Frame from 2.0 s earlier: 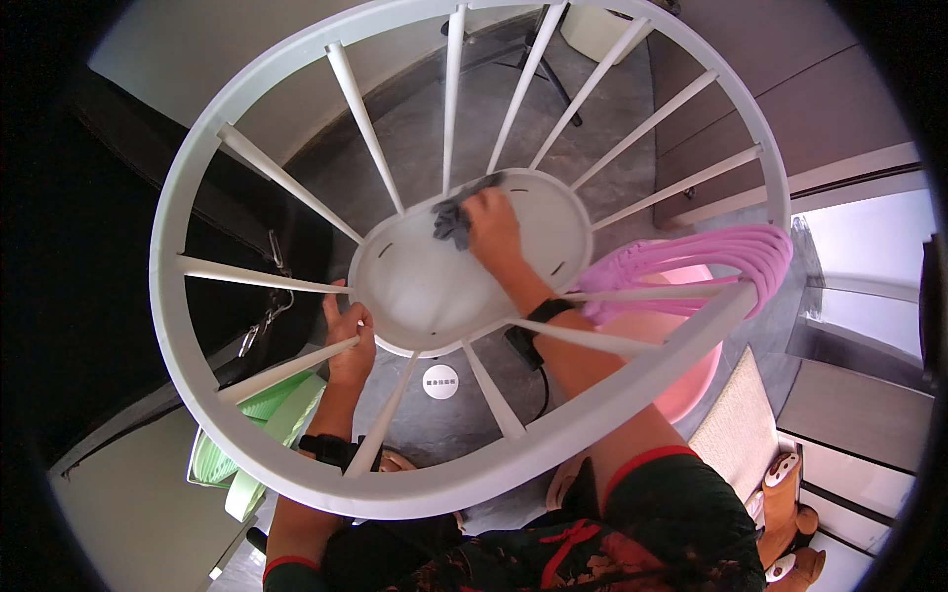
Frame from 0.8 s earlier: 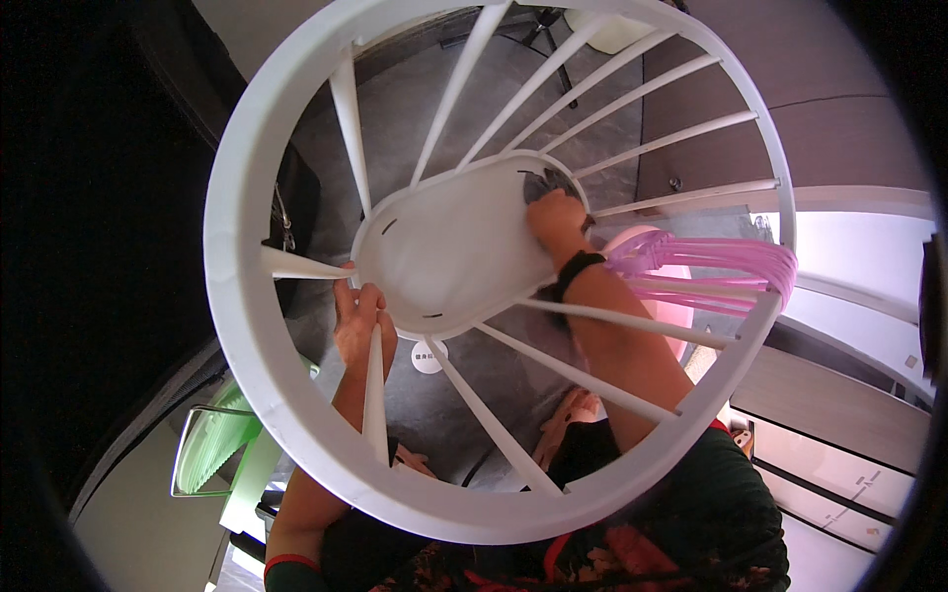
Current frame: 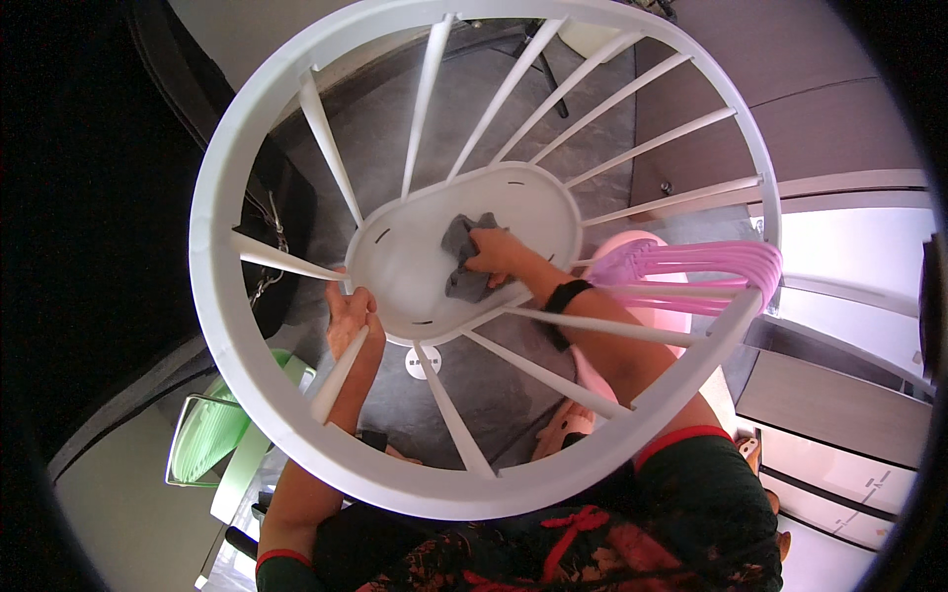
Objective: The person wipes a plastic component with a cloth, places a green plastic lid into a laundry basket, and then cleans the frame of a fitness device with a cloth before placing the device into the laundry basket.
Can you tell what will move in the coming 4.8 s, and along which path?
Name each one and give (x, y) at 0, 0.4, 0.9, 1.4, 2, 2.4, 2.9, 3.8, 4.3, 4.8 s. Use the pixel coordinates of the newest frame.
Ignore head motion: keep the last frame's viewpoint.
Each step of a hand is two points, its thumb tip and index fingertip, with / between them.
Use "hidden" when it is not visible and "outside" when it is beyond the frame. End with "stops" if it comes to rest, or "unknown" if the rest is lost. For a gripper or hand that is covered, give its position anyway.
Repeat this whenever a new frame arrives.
gray cleaning cloth: (467, 256) (512, 224) (451, 260) (441, 267) (438, 271) (442, 275) (463, 247) (434, 263) stops
right hand: (468, 267)/(478, 257) (520, 224)/(537, 217) (455, 263)/(461, 251) (469, 249)/(467, 234) (462, 276)/(448, 256) (464, 287)/(461, 266) (477, 238)/(474, 220) (451, 268)/(450, 283) (544, 248)/(530, 246) (487, 325)/(477, 307)

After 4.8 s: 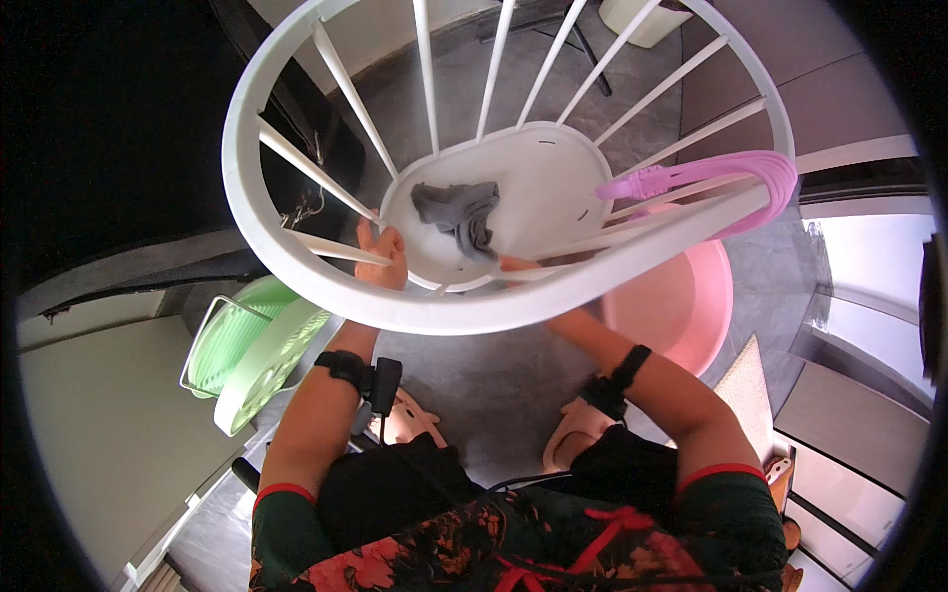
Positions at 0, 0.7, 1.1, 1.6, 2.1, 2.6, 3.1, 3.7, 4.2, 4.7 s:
gray cleaning cloth: (461, 212) (469, 201) (470, 203) (468, 204) (429, 213) (457, 198) (410, 213) (459, 273) (478, 200) (480, 231)
white laundry basket: (499, 192) (491, 207) (492, 208) (491, 207) (491, 208) (488, 210) (490, 213) (492, 207) (491, 210) (488, 213)
left hand: (395, 243)/(399, 244) (395, 261)/(400, 260) stops
right hand: (513, 286)/(504, 267) (423, 223)/(400, 204) (421, 224)/(391, 204) (420, 228)/(396, 217) (437, 229)/(431, 216) (470, 191)/(473, 174) (420, 229)/(408, 210) (467, 271)/(466, 277) (480, 227)/(476, 200) (490, 259)/(483, 242)

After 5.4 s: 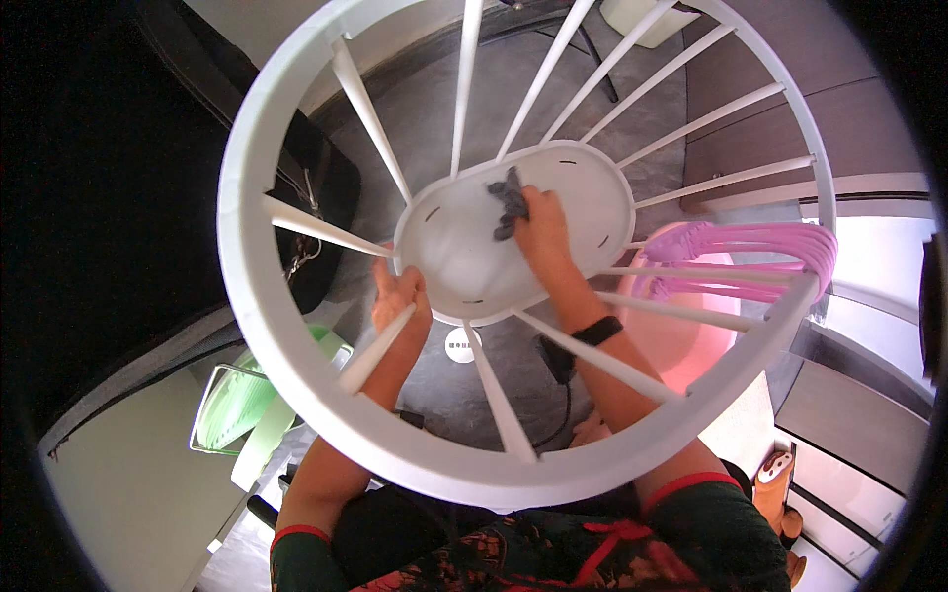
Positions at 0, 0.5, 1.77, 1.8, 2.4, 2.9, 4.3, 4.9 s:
gray cleaning cloth: (510, 204) (580, 213) (459, 297) (458, 297) (480, 304) (511, 265) (524, 399) (504, 343)
white laundry basket: (515, 234) (509, 231) (538, 233) (539, 234) (543, 245) (536, 249) (542, 220) (587, 208)
left hand: (416, 290)/(419, 289) (431, 300)/(434, 295) (417, 298)/(424, 293) (416, 298)/(424, 294) (418, 295)/(424, 290) (414, 278)/(418, 277) (412, 271)/(408, 264) (429, 365)/(401, 329)
right hand: (514, 223)/(514, 202) (572, 231)/(588, 214) (479, 299)/(467, 283) (478, 304)/(465, 290) (487, 287)/(467, 289) (524, 264)/(528, 262) (520, 390)/(508, 394) (490, 315)/(494, 321)

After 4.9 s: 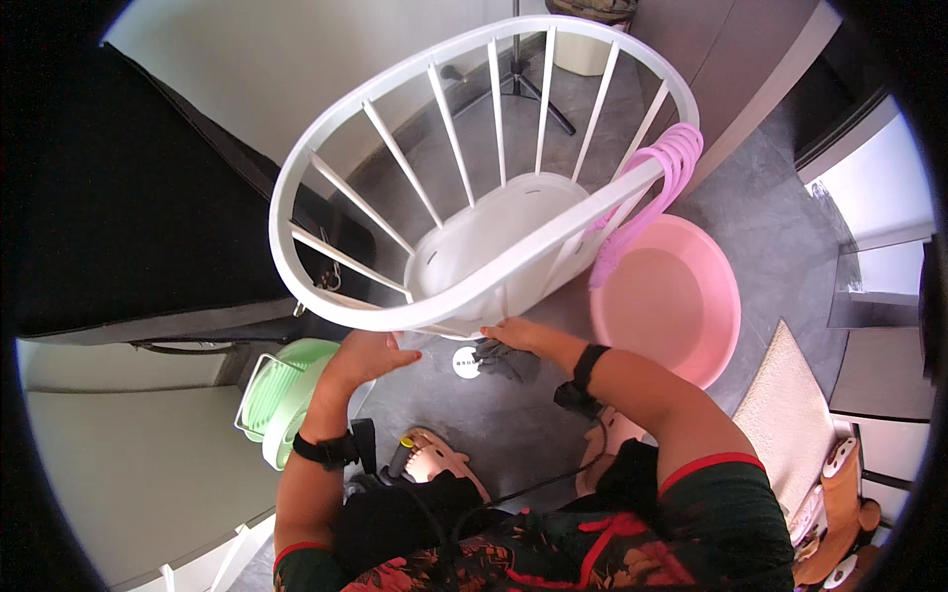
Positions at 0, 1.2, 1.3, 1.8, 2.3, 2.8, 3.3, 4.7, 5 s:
gray cleaning cloth: (501, 357) (531, 366) (522, 375) (520, 375) (508, 373) (510, 376) (509, 378) (500, 383) (510, 381)
white laundry basket: (493, 215) (476, 205) stops
green plastic lid: (287, 394) (287, 394) (287, 394) (287, 394) (287, 394) (313, 404) (315, 414) hidden (528, 31)
left hand: (416, 360)/(398, 338) (324, 349)/(333, 369) (252, 368)/(270, 390) (311, 517)/(291, 494) (308, 446)/(255, 387) (293, 433)/(257, 389) (297, 448)/(266, 413) unknown
right hand: (481, 331)/(493, 341) (500, 356)/(507, 354) (489, 372)/(495, 370) (485, 373)/(498, 373) (471, 377)/(487, 373) (474, 379)/(490, 372) (479, 380)/(492, 371) (476, 390)/(494, 384) (487, 385)/(494, 373)

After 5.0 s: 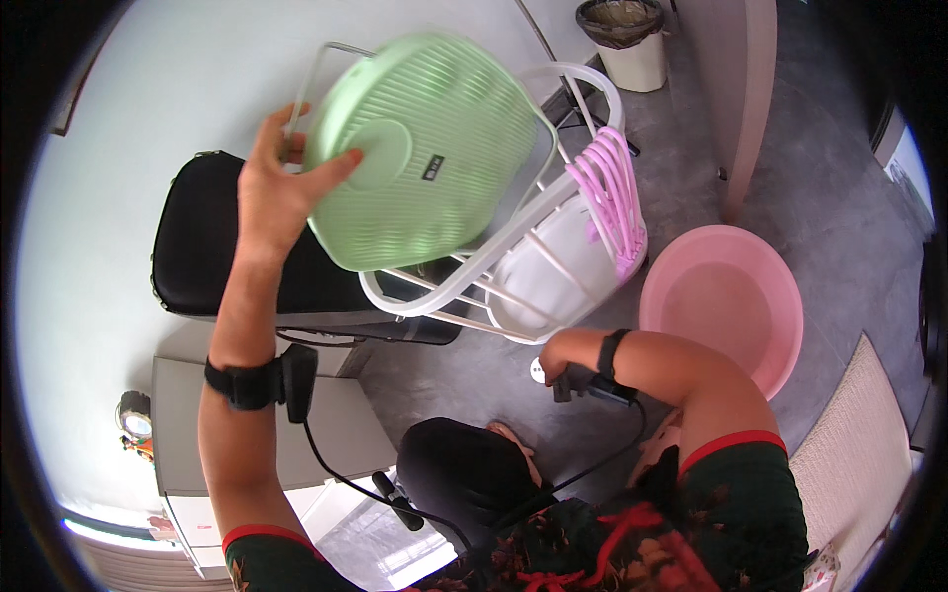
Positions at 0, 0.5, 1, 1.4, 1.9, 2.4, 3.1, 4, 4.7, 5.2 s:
gray cleaning cloth: (569, 385) (566, 391) (552, 399) (546, 398) (547, 397) (549, 396) (558, 398) (573, 391) (569, 393) (502, 392)
green plastic lid: (424, 155) (516, 224) (501, 247) (517, 245) (508, 250) (496, 240) stops
black and gray fitness device: hidden hidden hidden hidden hidden hidden hidden (439, 492) (434, 481) (437, 434)
left hand: (355, 157)/(313, 113) (482, 222)/(469, 170) (479, 247)/(471, 203) (488, 247)/(482, 204) (479, 254)/(459, 210) (473, 241)/(449, 196) (413, 207)/(403, 179) (413, 494)/(409, 508) (409, 487)/(408, 489) (416, 445)/(413, 444)
right hand: (546, 386)/(558, 377) (542, 391)/(552, 396) (531, 399)/(539, 391) (528, 400)/(536, 394) (530, 399)/(538, 395) (532, 397)/(539, 390) (538, 401)/(546, 391) (548, 401)/(560, 391) (544, 399)/(556, 390) (483, 382)/(492, 378)

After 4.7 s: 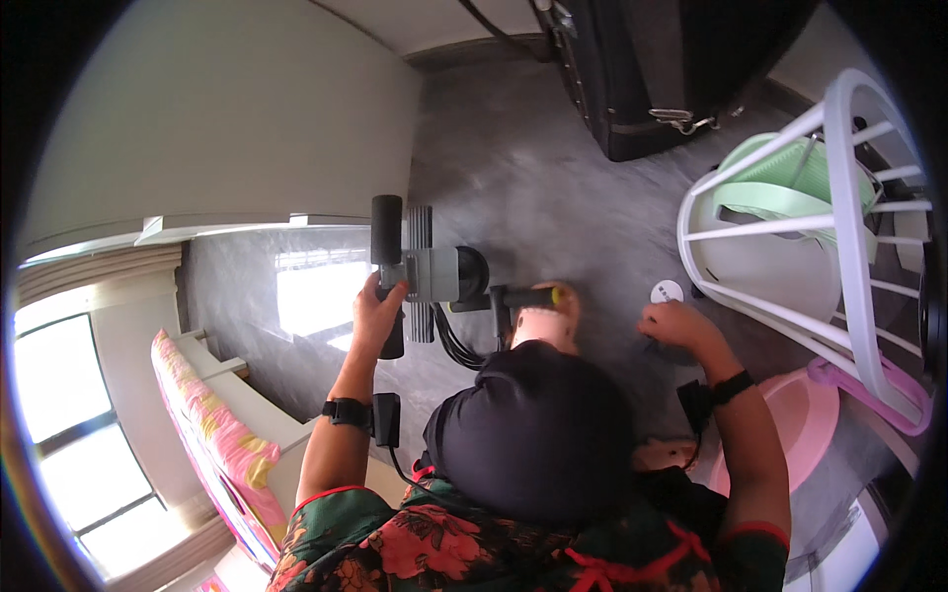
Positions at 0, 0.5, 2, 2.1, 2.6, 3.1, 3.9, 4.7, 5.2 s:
gray cleaning cloth: (664, 349) (633, 297) (548, 187) (533, 195) (541, 251) (482, 267) (642, 223) (616, 207) (595, 272)
black and gray fitness device: (427, 278) (498, 243) (534, 225) (533, 217) (501, 210) (516, 203) (508, 226) (529, 216) (509, 210)
left hand: (403, 284)/(395, 280) (473, 258)/(464, 246) (499, 226)/(512, 222) (494, 231)/(506, 219) (467, 214)/(488, 215) (480, 236)/(491, 232) (470, 244)/(479, 233) (494, 216)/(511, 217) (469, 196)/(501, 219)
right hand: (639, 327)/(651, 326) (628, 267)/(633, 266) (552, 216)/(558, 207) (537, 222)/(551, 200) (532, 265)/(540, 245) (482, 293)/(484, 261) (647, 215)/(654, 211) (610, 252)/(605, 231) (603, 276)/(600, 264)

